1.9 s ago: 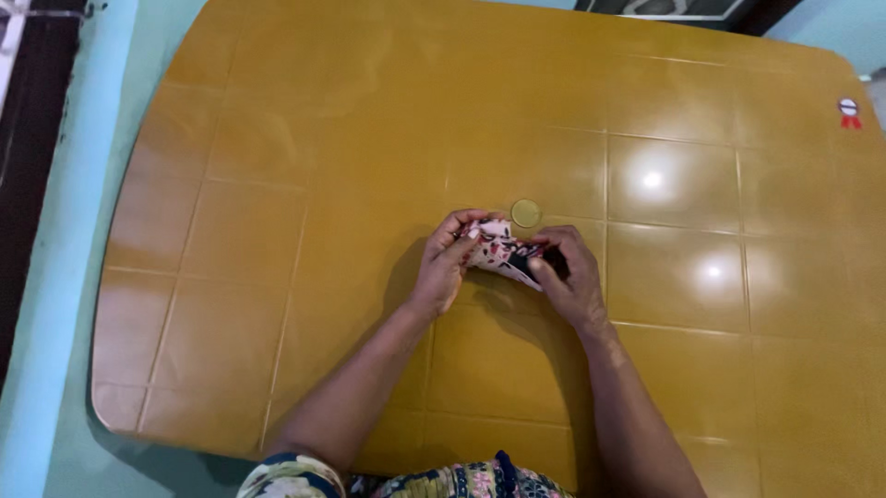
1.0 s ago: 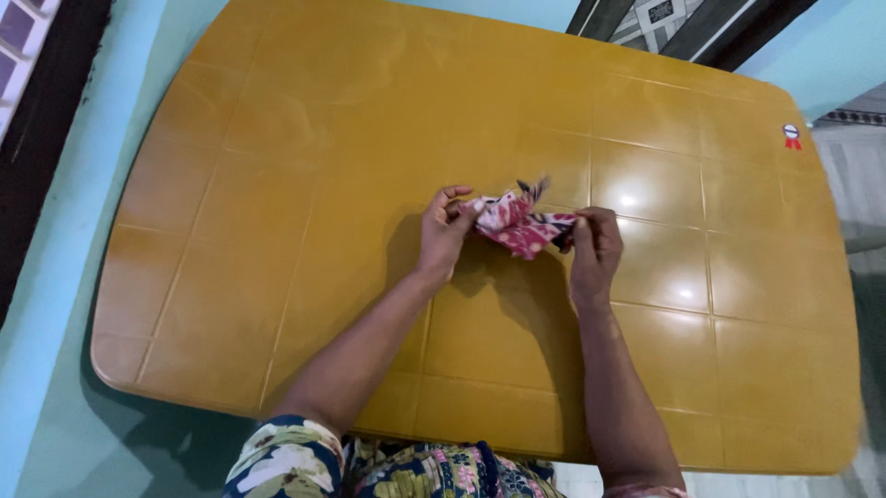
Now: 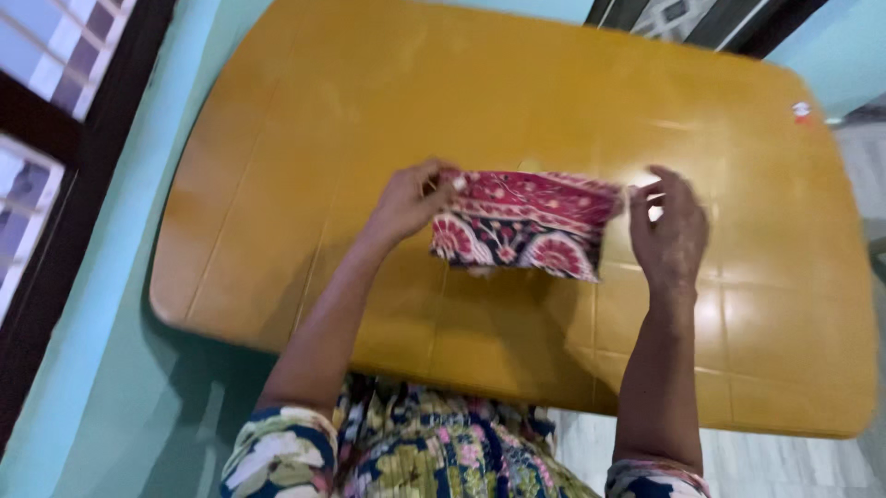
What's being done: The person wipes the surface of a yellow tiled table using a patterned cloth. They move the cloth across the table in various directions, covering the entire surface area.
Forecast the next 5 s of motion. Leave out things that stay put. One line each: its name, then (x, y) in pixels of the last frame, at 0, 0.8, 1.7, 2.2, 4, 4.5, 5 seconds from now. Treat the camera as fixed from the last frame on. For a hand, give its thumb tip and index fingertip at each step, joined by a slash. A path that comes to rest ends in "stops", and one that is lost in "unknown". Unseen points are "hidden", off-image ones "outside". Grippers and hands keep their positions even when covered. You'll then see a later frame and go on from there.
pink and black patterned cloth: (526, 223) (451, 261) (527, 218) (441, 249) (836, 272) (856, 294) (457, 152)
left hand: (455, 189)/(455, 176) (376, 272)/(376, 265) (457, 288)/(463, 268) (365, 251)/(351, 224) unknown
right hand: (638, 190)/(650, 171) (488, 290)/(488, 286) (629, 264)/(625, 249) (418, 296)/(411, 256) (849, 266)/(864, 286) (834, 253)/(872, 264) (442, 211)/(431, 176)

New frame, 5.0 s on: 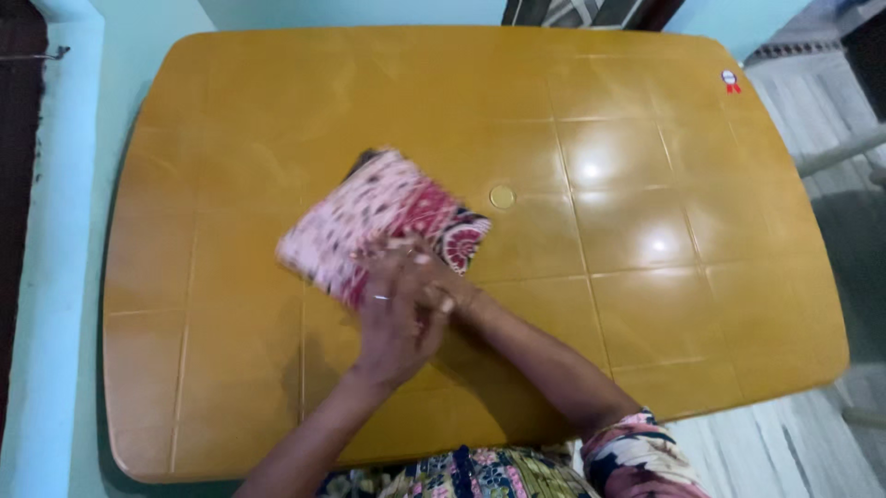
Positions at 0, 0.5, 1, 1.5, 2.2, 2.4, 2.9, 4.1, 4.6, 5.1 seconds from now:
pink and black patterned cloth: (383, 228) (620, 134) (673, 95) (236, 200) (725, 131) (646, 125) (360, 227) (112, 133) (110, 313) (127, 419)
left hand: (438, 302)/(417, 259) (470, 291)/(461, 249) (473, 293)/(468, 254) (467, 294)/(463, 256) (469, 284)/(466, 248) (471, 290)/(465, 249) (402, 292)/(393, 254) (165, 125)/(110, 97) (147, 316)/(94, 286) (186, 418)/(118, 390)
right hand: (378, 297)/(359, 259) (617, 154)/(629, 126) (642, 86)/(681, 81) (262, 227)/(227, 195) (704, 116)/(736, 119) (611, 116)/(645, 113) (429, 229)/(434, 198) (432, 251)/(432, 236) (441, 250)/(444, 234) (445, 248)/(450, 230)

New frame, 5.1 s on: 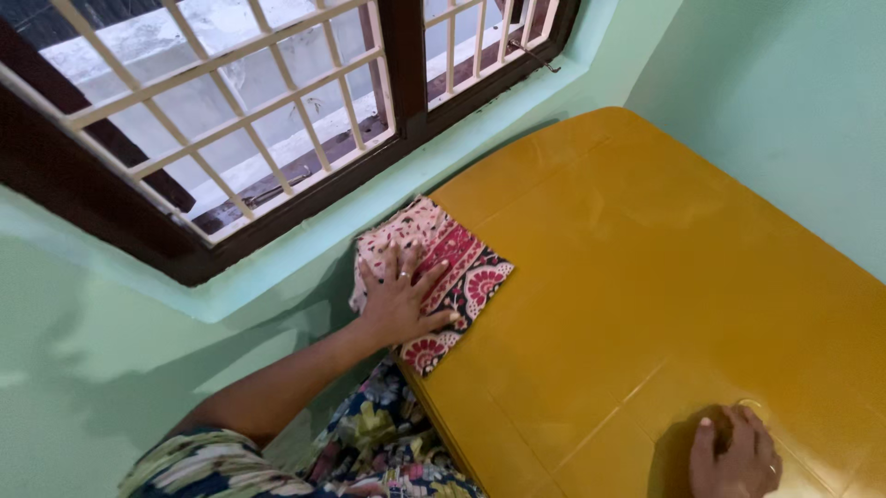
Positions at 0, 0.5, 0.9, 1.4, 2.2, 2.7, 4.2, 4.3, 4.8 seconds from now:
pink and black patterned cloth: (431, 281) (522, 175) (599, 132) (592, 139) (449, 242) (443, 310) (659, 195) (661, 182) (664, 139)
left hand: (451, 315)/(442, 262) (541, 198)/(533, 154) (618, 149)/(612, 114) (607, 152)/(597, 117) (463, 262)/(451, 213) (457, 362)/(451, 303) (691, 230)/(689, 191) (695, 215)/(692, 176) (703, 161)/(694, 126)
right hand: (707, 423)/(728, 416) (709, 423)/(730, 418) (700, 416)/(726, 407) (706, 417)/(719, 406) (720, 438)/(738, 431) (724, 443)/(741, 432) (745, 406)/(764, 397) (748, 403)/(765, 393) (764, 401)/(773, 391)

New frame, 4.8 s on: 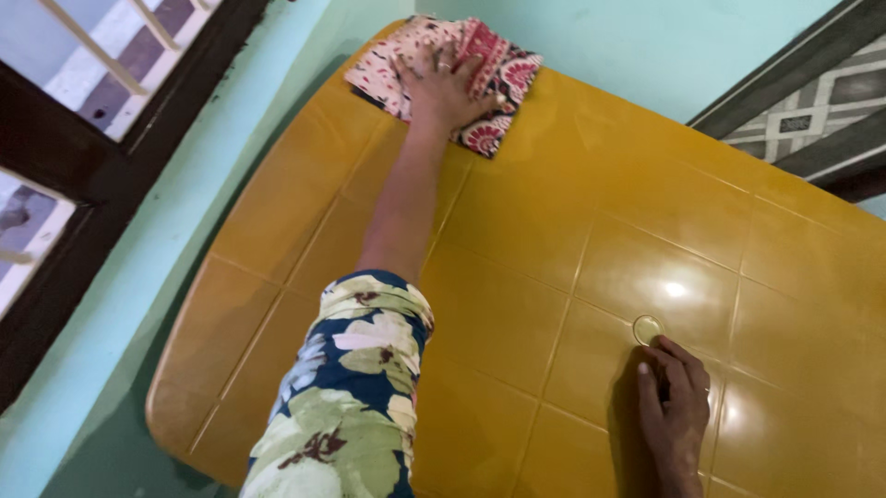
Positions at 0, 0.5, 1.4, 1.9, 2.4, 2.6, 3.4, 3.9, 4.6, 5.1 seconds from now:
pink and black patterned cloth: (448, 83) (380, 76) (295, 259) (276, 400) (442, 430) (426, 413) (517, 424) (441, 426) outside (633, 476)
left hand: (499, 100)/(475, 54) (415, 83)/(379, 39) (310, 283)/(275, 220) (313, 442)/(266, 375) (464, 460)/(467, 396) (414, 389)/(403, 324) (394, 391)/(383, 343) (365, 372)/(377, 335) (469, 395)/(463, 335) (645, 470)/(665, 413)
right hand: (645, 366)/(649, 349) (652, 364)/(652, 352) (677, 398)/(674, 387) (661, 400)/(662, 387) (609, 408)/(620, 397) (475, 451)/(478, 420) outside/(568, 481) outside/(394, 422) (805, 490)/outside outside/(607, 447)

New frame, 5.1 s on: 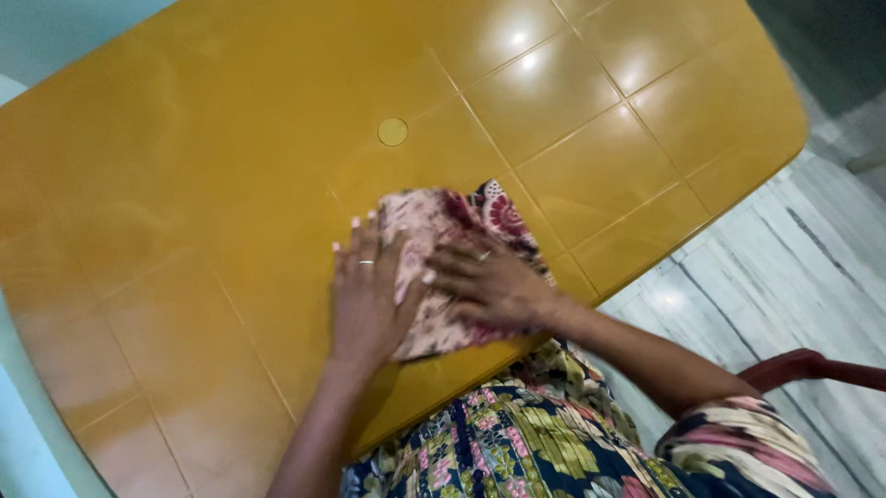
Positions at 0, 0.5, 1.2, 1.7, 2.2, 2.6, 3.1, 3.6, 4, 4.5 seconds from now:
pink and black patterned cloth: (457, 271) (685, 47) (225, 219) outside outside outside (667, 11) (665, 109) (404, 154) (276, 355)
left hand: (425, 279)/(400, 229) (469, 284)/(454, 233) (476, 279)/(466, 233) (471, 273)/(461, 239) (452, 259)/(443, 226) (449, 259)/(443, 227) (438, 254)/(433, 221) (432, 260)/(420, 220) (447, 295)/(420, 248) (337, 382)/(314, 343)
right hand: (453, 308)/(430, 272) (649, 23)/(689, 11) (238, 258)/(194, 250) outside outside outside outside (635, 98)/(665, 72) (408, 168)/(413, 140) (363, 207)/(346, 196)

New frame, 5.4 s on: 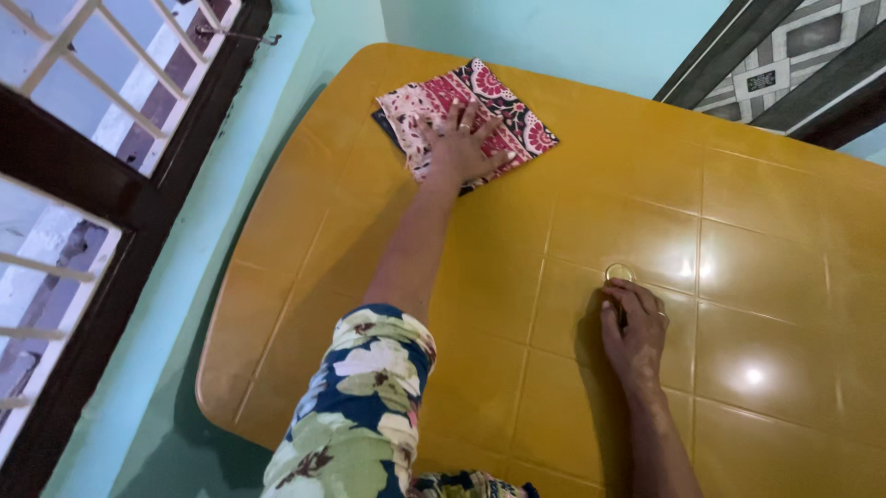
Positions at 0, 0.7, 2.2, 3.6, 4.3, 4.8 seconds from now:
pink and black patterned cloth: (465, 125) (333, 134) (301, 286) (309, 312) (493, 389) (855, 434)
left hand: (507, 154)/(495, 118) (364, 134)/(335, 100) (327, 292)/(282, 269) (357, 342)/(317, 317) (438, 368)/(434, 331) (427, 358)/(401, 323)
right hand: (608, 303)/(608, 290) (621, 296)/(620, 286) (687, 308)/(683, 323) (671, 301)/(677, 291) (480, 423)/(484, 366) (847, 467)/(874, 450)

